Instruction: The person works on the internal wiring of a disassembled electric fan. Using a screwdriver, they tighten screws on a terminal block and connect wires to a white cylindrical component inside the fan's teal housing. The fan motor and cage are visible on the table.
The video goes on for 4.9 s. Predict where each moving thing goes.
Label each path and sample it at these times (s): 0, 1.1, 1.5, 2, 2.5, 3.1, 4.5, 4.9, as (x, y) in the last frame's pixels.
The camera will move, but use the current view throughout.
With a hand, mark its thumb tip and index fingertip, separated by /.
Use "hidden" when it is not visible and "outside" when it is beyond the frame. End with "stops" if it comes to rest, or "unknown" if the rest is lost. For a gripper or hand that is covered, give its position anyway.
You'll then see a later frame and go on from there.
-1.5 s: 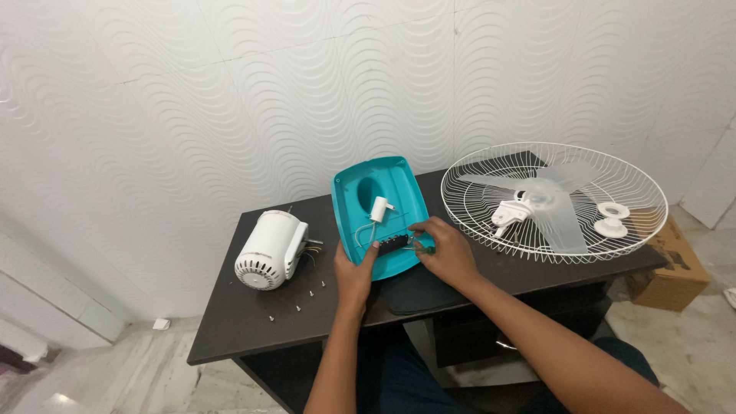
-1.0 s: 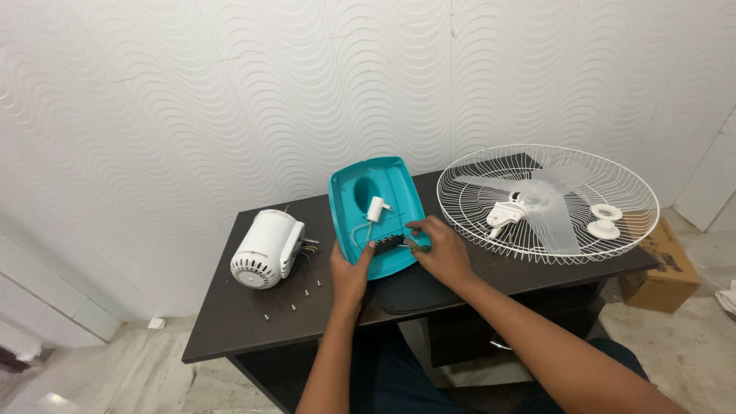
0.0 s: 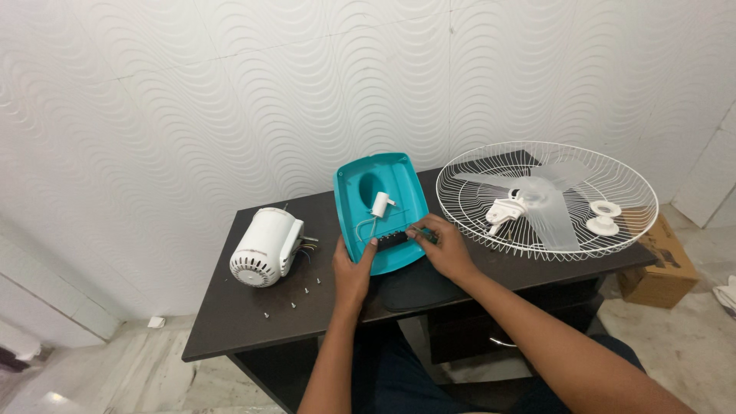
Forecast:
green-handled screwdriver: (424, 235) (416, 242) (423, 236) (441, 255) (417, 250) (408, 252) (392, 247) (390, 247)
left hand: (375, 238)/(361, 228) (396, 251)/(393, 249) (386, 248)/(373, 224) (359, 234)/(356, 227) (380, 250)/(372, 232) stops
right hand: (408, 234)/(408, 231) (403, 245)/(402, 248) (406, 241)/(405, 237) (448, 272)/(448, 264) (409, 258)/(408, 250) (401, 257)/(397, 250) (403, 261)/(396, 254) (408, 257)/(403, 252)

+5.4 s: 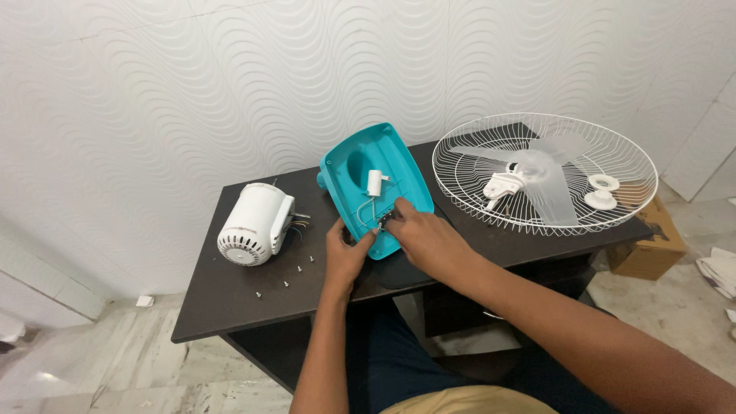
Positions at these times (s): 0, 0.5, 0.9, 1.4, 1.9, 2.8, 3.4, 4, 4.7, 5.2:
green-handled screwdriver: (385, 228) (388, 231) (385, 227) (388, 229) (384, 227) (389, 238) (393, 241) (392, 246) (412, 234) (447, 231)
small metal screw: hidden hidden hidden hidden hidden hidden hidden (387, 233) (398, 232) (433, 236)
left hand: (376, 231)/(369, 217) (376, 231)/(370, 217) (376, 230)/(368, 215) (376, 231)/(369, 215) (374, 229)/(367, 213) (370, 228)/(364, 215) (373, 230)/(369, 218) (372, 233)/(369, 220) (376, 234)/(371, 221) (365, 229)/(354, 212)
right hand: (399, 237)/(398, 231) (391, 245)/(401, 232) (398, 236)/(395, 229) (390, 243)/(403, 231) (402, 231)/(395, 226) (388, 237)/(385, 226) (385, 240)/(385, 228) (387, 242)/(387, 231) (402, 239)/(402, 227) (436, 239)/(427, 234)

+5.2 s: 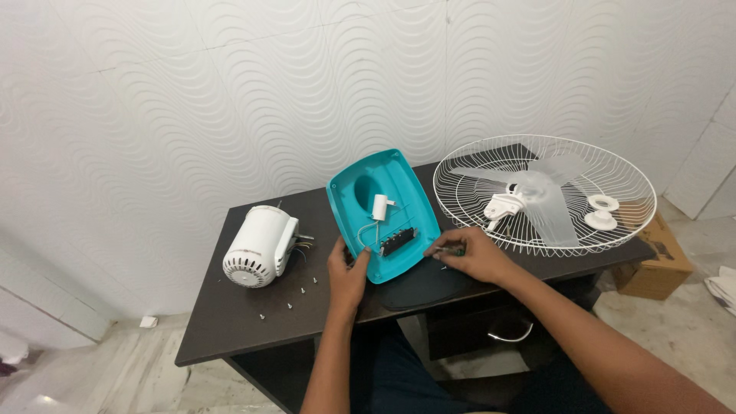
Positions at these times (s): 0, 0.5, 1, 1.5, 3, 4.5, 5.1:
green-handled screwdriver: (449, 250) (442, 259) (429, 212) (420, 206) (396, 204) stops
small metal screw: (435, 255) (440, 261) (446, 267) stops
left hand: (368, 248)/(357, 231) (365, 249)/(328, 219) (376, 217)/(381, 190) (387, 230)/(382, 206) (387, 230)/(385, 209) stops
right hand: (438, 258)/(429, 253) (429, 278)/(422, 261) (423, 217)/(419, 212) (417, 209)/(416, 204) stops

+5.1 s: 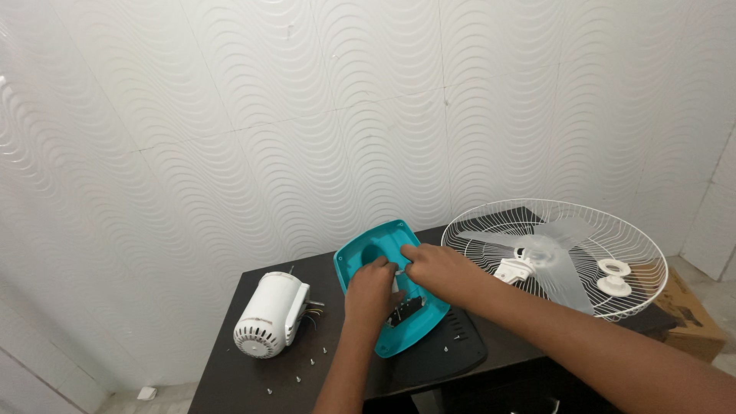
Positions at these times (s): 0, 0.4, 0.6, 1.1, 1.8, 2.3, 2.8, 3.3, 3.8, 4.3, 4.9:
green-handled screwdriver: (403, 271) (405, 272) (401, 273) (401, 273) (443, 262) (441, 281) (445, 294) (453, 299) (451, 287) (466, 312) (466, 291)
white cylindrical capacitor with wires: (394, 282) (396, 282) (395, 283) (395, 284) (391, 283) (423, 298) (403, 317) (382, 337) (391, 323) (379, 333) (432, 332)
left hand: (398, 296)/(395, 274) (399, 295)/(396, 275) (399, 294)/(396, 276) (401, 297)/(395, 277) (400, 294)/(389, 266) (433, 306)/(420, 280) (449, 333)/(430, 320) (404, 338)/(371, 310) (419, 325)/(384, 309) (396, 312)/(385, 317) (426, 303)/(424, 295)
right hand: (420, 274)/(419, 270) (425, 277)/(426, 275) (421, 281)/(422, 279) (421, 279)/(420, 276) (444, 268)/(429, 246) (425, 296)/(421, 285) (445, 314)/(440, 301) (456, 315)/(457, 308) (453, 300)/(446, 295) (428, 326)/(423, 320) (432, 292)/(433, 282)

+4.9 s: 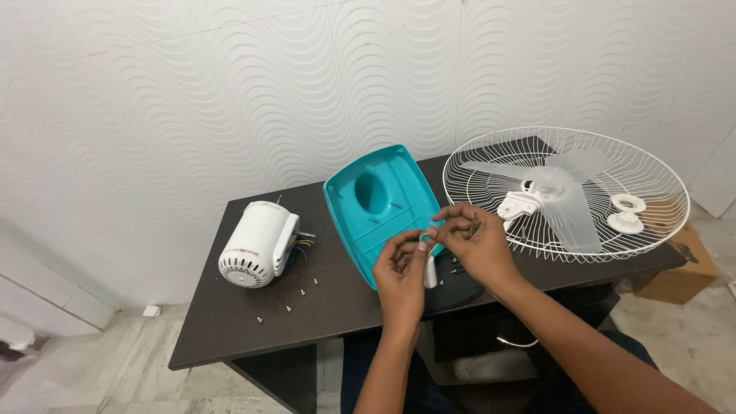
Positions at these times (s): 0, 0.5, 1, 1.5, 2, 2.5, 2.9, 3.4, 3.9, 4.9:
white cylindrical capacitor with wires: (429, 273) (425, 277) (427, 275) (446, 277) (441, 270) (431, 271) (424, 269) (435, 271) (420, 270) (411, 271)
left hand: (425, 242)/(423, 234) (416, 236)/(420, 236) (428, 234)/(427, 235) (406, 232)/(416, 240) (422, 229)/(427, 231) (423, 231)/(424, 231) (402, 228)/(399, 219) (420, 244)/(416, 227) (416, 239)/(421, 236) (411, 242)/(411, 237)
right hand: (431, 231)/(434, 220) (432, 237)/(431, 228) (428, 238)/(437, 233) (429, 243)/(435, 238) (432, 239)/(445, 237) (432, 238)/(446, 236) (438, 232)/(445, 230) (449, 224)/(448, 219) (432, 237)/(426, 228) (430, 243)/(429, 236)

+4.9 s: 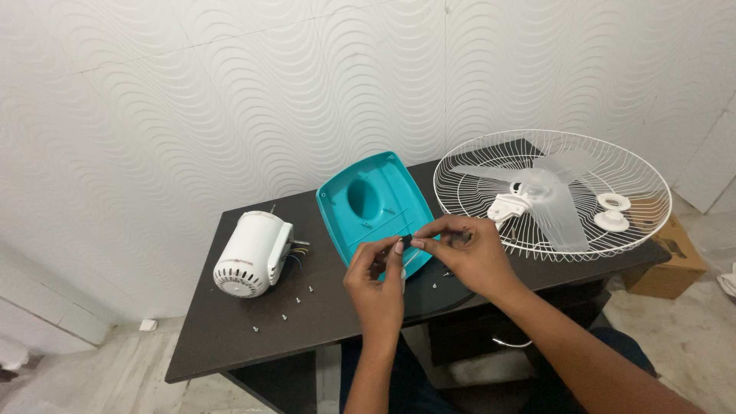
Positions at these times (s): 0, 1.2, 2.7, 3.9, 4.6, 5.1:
left hand: (400, 245)/(400, 240) (405, 247)/(404, 242) (426, 256)/(423, 251) (423, 254)/(421, 252) stops
right hand: (419, 246)/(419, 239) (415, 247)/(413, 240) (444, 245)/(442, 246) (445, 257)/(436, 249) stops

